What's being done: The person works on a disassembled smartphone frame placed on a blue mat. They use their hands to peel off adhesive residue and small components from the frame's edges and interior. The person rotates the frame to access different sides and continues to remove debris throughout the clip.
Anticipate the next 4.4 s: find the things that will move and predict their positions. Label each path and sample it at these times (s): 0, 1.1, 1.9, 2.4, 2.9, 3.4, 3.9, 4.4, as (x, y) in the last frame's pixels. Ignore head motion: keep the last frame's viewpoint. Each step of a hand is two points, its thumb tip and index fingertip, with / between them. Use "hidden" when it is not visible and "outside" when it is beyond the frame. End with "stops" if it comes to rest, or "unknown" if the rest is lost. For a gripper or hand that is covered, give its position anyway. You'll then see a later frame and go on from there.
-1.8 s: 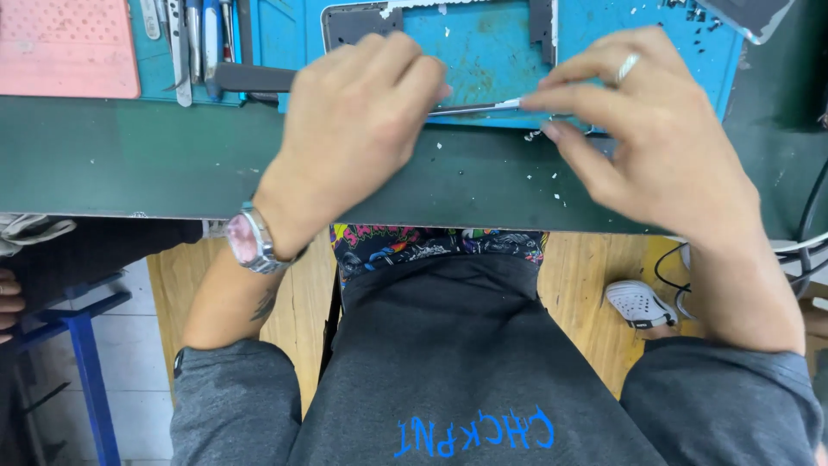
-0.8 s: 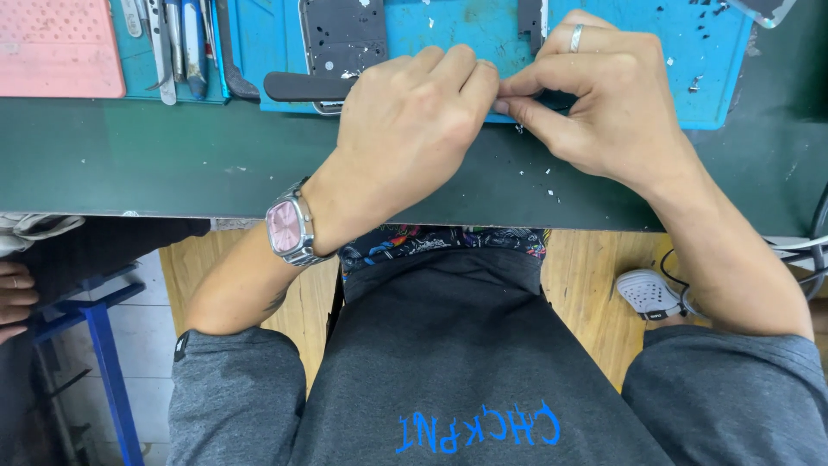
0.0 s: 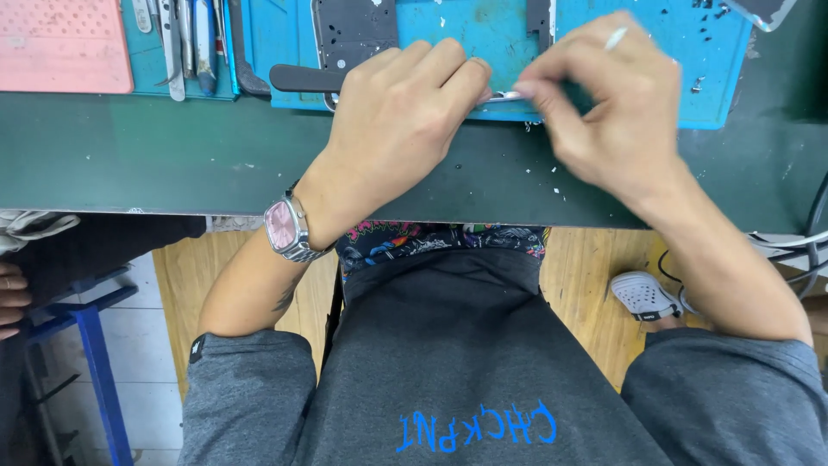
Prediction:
smartphone frame: (433, 45) (431, 53) (429, 45) (431, 43) (427, 43) (408, 51) stops
black-handled scraper tool: (331, 80) (359, 85) (334, 82) (335, 82) (314, 45) (320, 74) (337, 86) (340, 84)
thin curled adhesive strip: (507, 96) hidden (534, 93) (582, 137) hidden hidden hidden hidden
left hand: (491, 76)/(461, 88) (491, 84)/(487, 91) (463, 71)/(465, 95) (487, 75)/(464, 96) (475, 80)/(451, 86) (450, 94)/(439, 98) (467, 100)/(465, 118) (470, 98)/(462, 102)
right hand: (525, 69)/(532, 84) (516, 87)/(524, 88) (550, 65)/(553, 81) (590, 138)/(582, 119) (534, 96)/(529, 78) (502, 115)/(516, 109) (503, 96)/(517, 104) (500, 110)/(508, 94)

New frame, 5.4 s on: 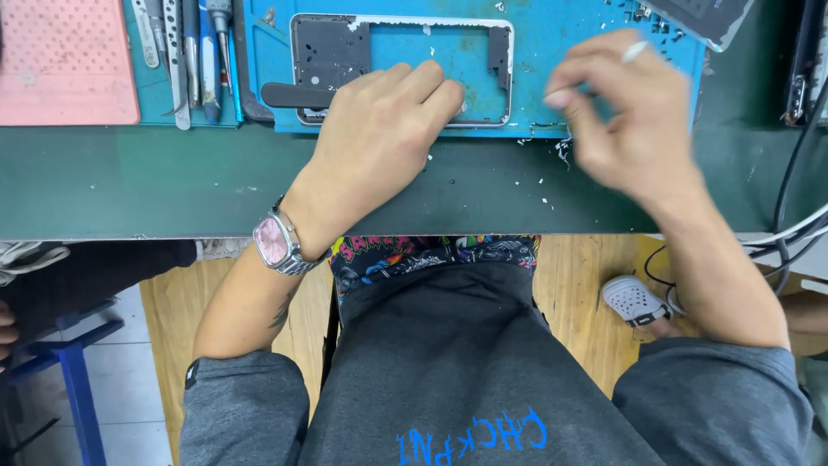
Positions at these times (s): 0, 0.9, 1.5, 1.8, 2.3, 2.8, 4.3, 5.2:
smartphone frame: (401, 71) (401, 69) (400, 69) (404, 71) (409, 74) (429, 102) (447, 94) (445, 95)
black-handled scraper tool: (321, 98) (320, 95) (321, 95) (324, 96) (147, 155) (211, 111) (261, 131) (252, 143)
thin curled adhesive strip: (563, 150) (545, 161) (533, 169) (538, 191) stops
left hand: (407, 100)/(430, 113) (414, 97)/(432, 113) (421, 94)/(437, 109) (446, 92)/(440, 107) (241, 65)/(272, 22) (344, 78)/(361, 63) (371, 77)/(382, 41) (358, 85)/(370, 49)
right hand: (554, 80)/(554, 93) (533, 67)/(540, 82) (541, 162)/(550, 162) (512, 176)/(514, 145) (419, 144)/(411, 6) (421, 126)/(410, 40) (412, 44)/(404, 45) (408, 44)/(401, 44)

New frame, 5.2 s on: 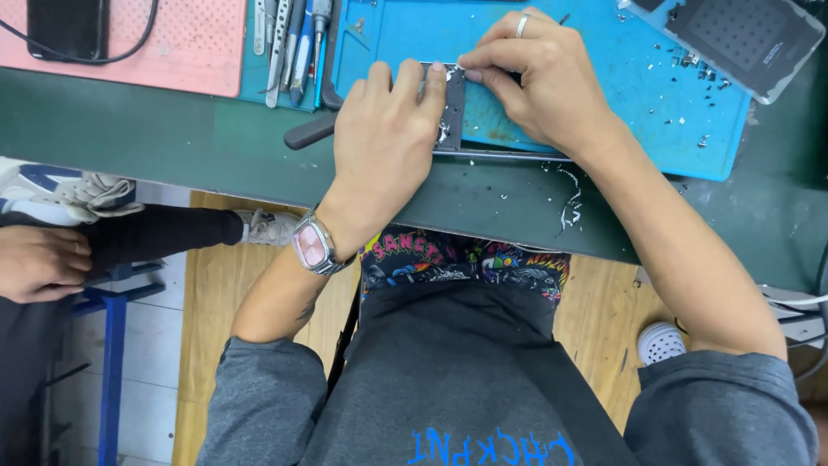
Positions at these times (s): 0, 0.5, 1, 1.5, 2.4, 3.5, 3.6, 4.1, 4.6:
black-handled scraper tool: (323, 127) (325, 122) (320, 123) (308, 123) (287, 80) (298, 59) (302, 61) (294, 50) (307, 39)
left hand: (420, 92)/(436, 64) (421, 89)/(438, 59) (421, 91)/(430, 68) (400, 73)/(416, 53) (401, 66)/(413, 56) (410, 58)/(401, 84) (409, 59)/(405, 82) (400, 55)/(387, 89) (410, 62)/(396, 88)

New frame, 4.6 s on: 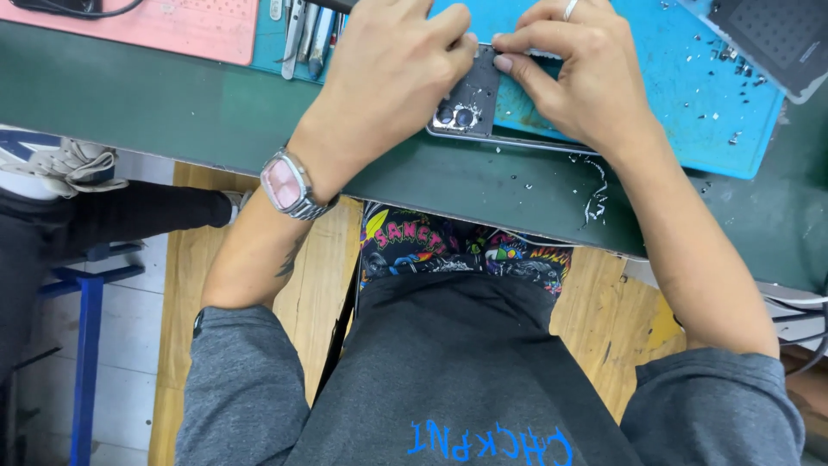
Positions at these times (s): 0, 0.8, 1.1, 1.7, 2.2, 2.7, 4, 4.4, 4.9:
black-handled scraper tool: (339, 4) (351, 12) (361, 11) (357, 33) (354, 51) (354, 40) (334, 17) (352, 53) (352, 56)
left hand: (447, 38)/(430, 65) (469, 25)/(450, 57) (478, 31)/(458, 60) (456, 45)/(481, 38) (463, 46)/(462, 53) (463, 39)/(476, 34) (459, 26)/(482, 25) (457, 51)/(461, 61) (457, 44)/(464, 54)
right hand: (498, 54)/(498, 45) (523, 50)/(528, 48) (524, 47)/(525, 47) (524, 45)/(527, 44) (497, 41)/(511, 52) (538, 56)/(555, 32) (523, 51)/(527, 44) (503, 34)/(518, 55) (537, 37)/(544, 50)

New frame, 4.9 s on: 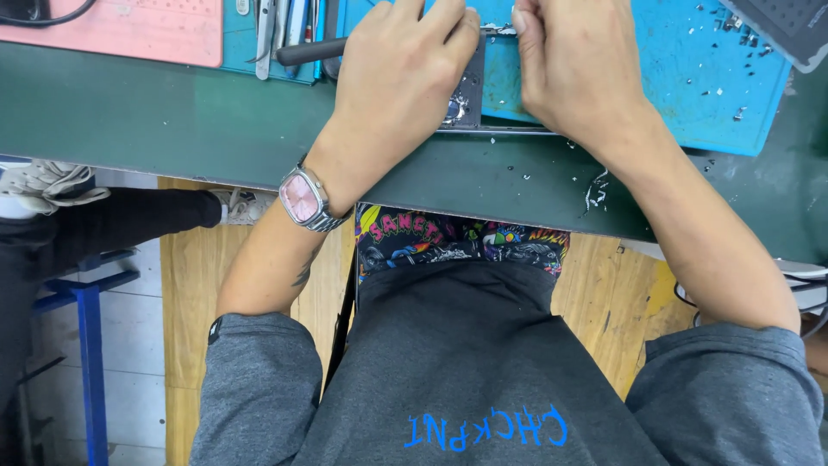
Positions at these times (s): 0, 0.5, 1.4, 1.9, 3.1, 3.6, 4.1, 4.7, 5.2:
smartphone frame: (508, 82) (509, 80) (511, 83) (517, 85) (541, 83) stops
black-handled scraper tool: (330, 49) (330, 48) (329, 49) (331, 48) (382, 1) (384, 11) (372, 14) (381, 3) (392, 6)
left hand: (442, 27)/(451, 39) (445, 35)/(452, 41) (429, 31)/(449, 38) (433, 37)/(457, 31) (511, 34)/(526, 31) (495, 28)/(506, 41) (484, 20)/(511, 4) (494, 15)/(513, 6) (513, 18)/(520, 15)
right hand: (528, 13)/(537, 27) (490, 34)/(496, 22) outside/(607, 1) (805, 4)/(811, 54) (558, 25)/(566, 29) (776, 27)/(780, 33) (559, 26)/(564, 19) (563, 29)/(560, 22) (566, 26)/(562, 20)

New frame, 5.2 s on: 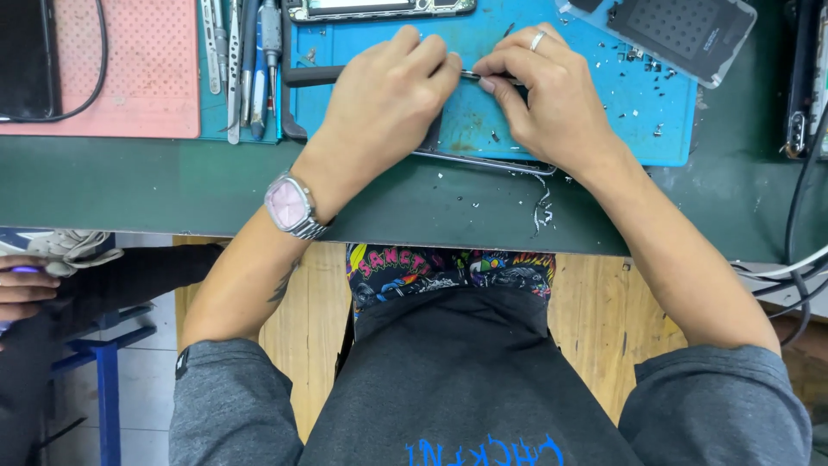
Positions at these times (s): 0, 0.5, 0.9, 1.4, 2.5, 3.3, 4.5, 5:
black-handled scraper tool: (330, 75) (321, 82) (315, 68) (338, 64) (327, 55) (308, 56) (349, 73) (350, 74)
left hand: (437, 72)/(441, 69) (426, 79)/(439, 68) (417, 70)/(433, 62) (442, 75)/(454, 68) (443, 66)/(448, 60) (417, 63)/(428, 62) (460, 75)/(468, 67) (460, 81)/(470, 62)
right hand: (486, 73)/(481, 69) (490, 75)/(480, 69) (490, 76)/(496, 77) (492, 72)/(496, 77) (498, 76)/(495, 78) (497, 77)/(491, 77) (486, 71)/(490, 77) (528, 67)/(533, 79)

